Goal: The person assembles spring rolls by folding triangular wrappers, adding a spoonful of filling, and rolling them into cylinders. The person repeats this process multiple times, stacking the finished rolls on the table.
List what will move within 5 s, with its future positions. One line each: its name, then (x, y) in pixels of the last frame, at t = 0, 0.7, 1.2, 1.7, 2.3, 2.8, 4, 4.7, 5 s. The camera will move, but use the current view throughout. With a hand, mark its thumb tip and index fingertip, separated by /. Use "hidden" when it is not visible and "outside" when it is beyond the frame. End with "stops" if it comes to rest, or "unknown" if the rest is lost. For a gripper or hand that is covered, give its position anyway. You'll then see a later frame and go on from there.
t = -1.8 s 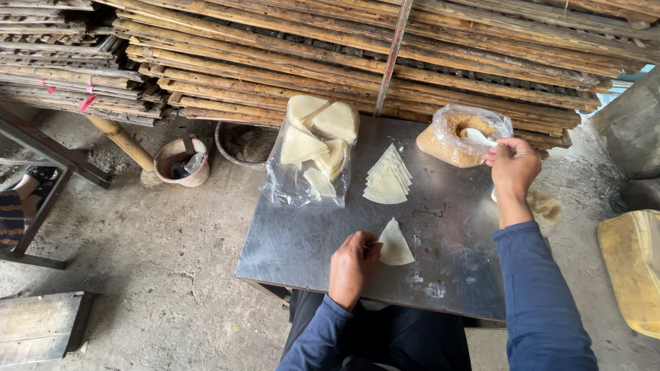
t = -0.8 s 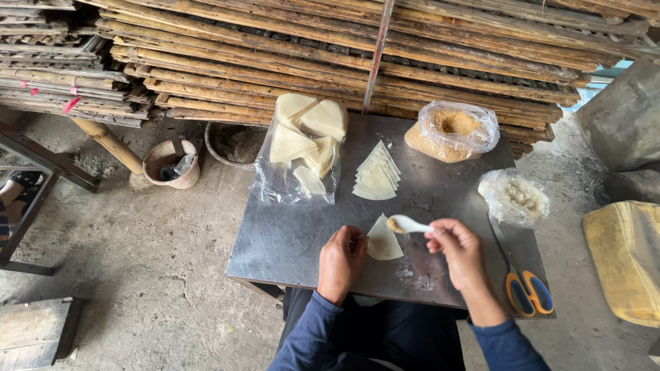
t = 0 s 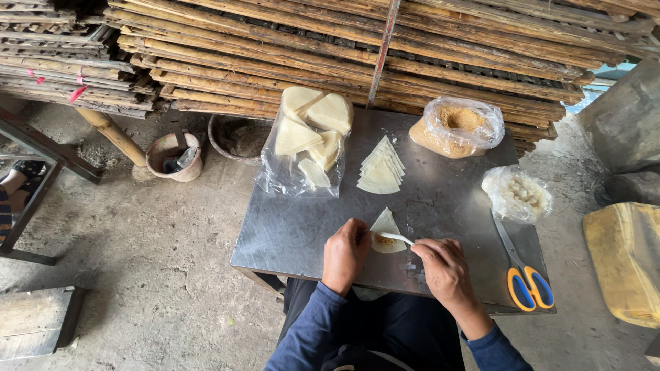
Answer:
white plastic spoon: (397, 237) (475, 124) (470, 127) stops
triangular spring roll wrapper: (387, 233) (387, 233) (388, 232) (385, 230) (384, 226) (382, 225) (387, 221) stops
left hand: (369, 232)/(363, 228) (368, 231)/(364, 225) (371, 234)/(369, 228) (376, 236)/(375, 231) (377, 241)/(380, 236) (379, 253)/(379, 236) (380, 227)/(378, 223) stops
right hand: (420, 251)/(415, 244) (491, 132)/(486, 122) (407, 247)/(405, 236) (405, 238)/(400, 232) (394, 241)/(391, 233) (390, 245)/(388, 238) (390, 239)/(391, 233) (383, 238)/(387, 233) (385, 234)/(387, 226)

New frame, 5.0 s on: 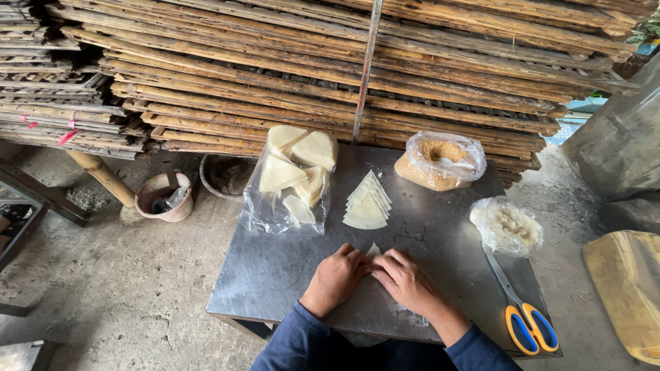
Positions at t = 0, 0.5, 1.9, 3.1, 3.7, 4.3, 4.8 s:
triangular spring roll wrapper: (372, 257) (374, 258) (373, 251) (373, 247) (370, 231) outside hidden
left hand: (370, 267)/(363, 262) (371, 266)/(364, 261) (366, 255)/(363, 250) (352, 243)/(348, 239) stops
right hand: (375, 272)/(376, 264) (378, 266)/(379, 260) (381, 258)/(379, 250) (368, 266)/(376, 224) (376, 241)/(373, 225) outside (380, 350)/(376, 341)

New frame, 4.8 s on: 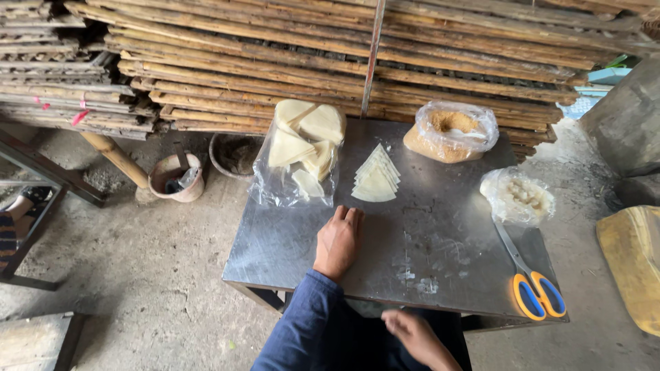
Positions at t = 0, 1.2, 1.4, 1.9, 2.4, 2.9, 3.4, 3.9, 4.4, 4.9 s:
triangular spring roll wrapper: hidden (379, 180) (404, 172) (382, 207) (386, 228) stops
left hand: (361, 217)/(358, 216) (365, 189)/(363, 187) (365, 193)/(361, 188) (354, 180)/(354, 174) (285, 295)/(277, 287) (280, 284)/(246, 279) (273, 286)/(249, 274) (270, 292)/(243, 276) (272, 298)/(232, 273) (283, 309)/(254, 295)
right hand: (386, 323)/(383, 315) (391, 182)/(390, 179) (416, 169)/(413, 169) (383, 219)/(382, 216) (511, 299)/(523, 291) (536, 293)/(520, 278) (539, 300)/(526, 283) (520, 305)/(511, 295) (510, 317)/(503, 309) (497, 325)/(492, 317)

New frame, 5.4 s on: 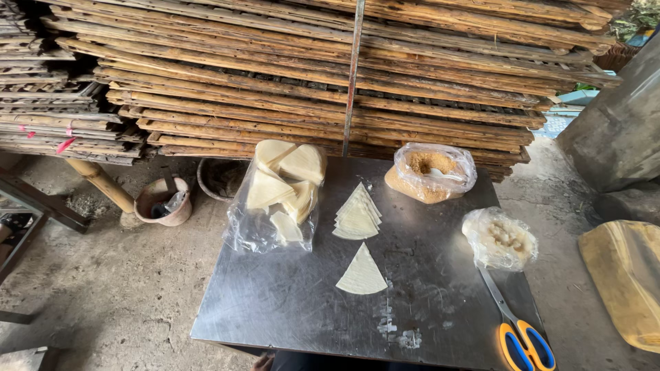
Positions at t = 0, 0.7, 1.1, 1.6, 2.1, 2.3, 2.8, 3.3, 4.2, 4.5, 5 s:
white plastic spoon: (444, 175) (444, 175) (444, 175) (444, 175) (434, 175) (435, 174) (430, 172) (438, 170) (441, 168) (442, 171) (377, 282)
triangular spring roll wrapper: (362, 273) (362, 273) (349, 275) (349, 285) (357, 290) (359, 290) (358, 289) (344, 299) (342, 294) stops
left hand: (291, 348)/(277, 335) (315, 310)/(317, 296) (339, 285)/(336, 279) (337, 294)/(334, 290) (343, 295)/(332, 286) (348, 293)/(337, 289) (342, 294)/(342, 289) (338, 297)/(328, 285) (332, 294)/(324, 290) stops
right hand: (462, 351)/(459, 344) (398, 317)/(394, 305) (376, 288)/(376, 281) (377, 300)/(379, 295) (448, 180)/(461, 169) (450, 173)/(451, 171) (445, 176)/(447, 171) (465, 175)/(461, 174) (467, 170)/(461, 169) (470, 178)/(467, 176) (410, 282)/(402, 280)

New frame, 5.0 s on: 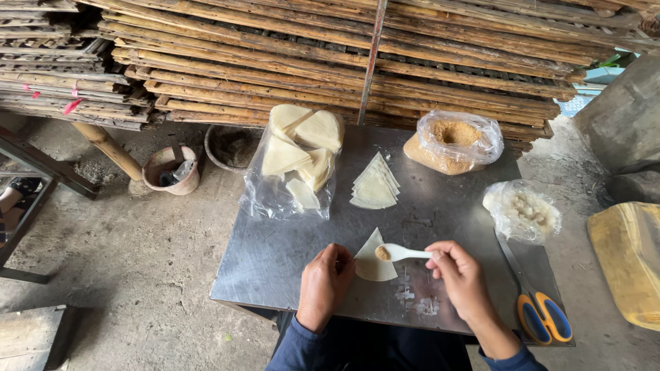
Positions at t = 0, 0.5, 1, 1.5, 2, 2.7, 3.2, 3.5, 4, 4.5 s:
white plastic spoon: (404, 253) (388, 263) (390, 257) (466, 142) (461, 140) stops
left hand: (354, 261)/(346, 256) (353, 260)/(345, 255) (353, 260)/(347, 255) (354, 258)/(349, 254) (356, 264)/(353, 259) (364, 264)/(361, 260) (366, 266)/(365, 259) (366, 268)/(367, 262) (371, 277)/(373, 263) (370, 273)/(373, 259)
right hand: (434, 255)/(427, 252) (421, 278)/(416, 267) (422, 272)/(419, 263) (481, 146)/(478, 136) (400, 282)/(396, 271) (398, 279)/(395, 268) (393, 270)/(389, 261) (387, 266)/(385, 257) (382, 281)/(379, 265) (382, 272)/(381, 260)

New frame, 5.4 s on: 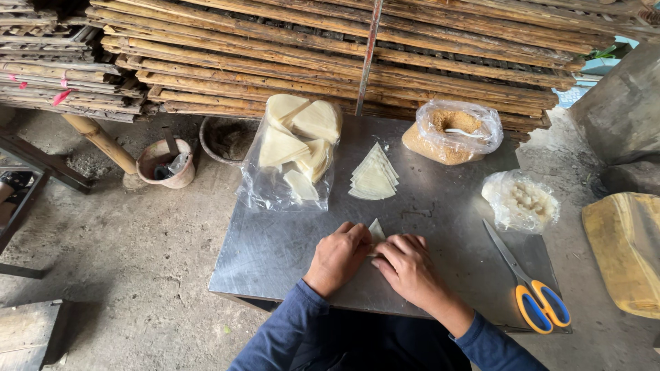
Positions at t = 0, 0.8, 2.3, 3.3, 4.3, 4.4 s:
left hand: (369, 244)/(365, 238) (371, 244)/(368, 239) (357, 229)/(361, 220) (354, 221)/(354, 214) (351, 184)/(346, 185) (353, 184)/(348, 184)
right hand: (378, 258)/(378, 252) (376, 250)/(380, 245) (374, 249)/(380, 220) (394, 251)/(393, 242) unknown

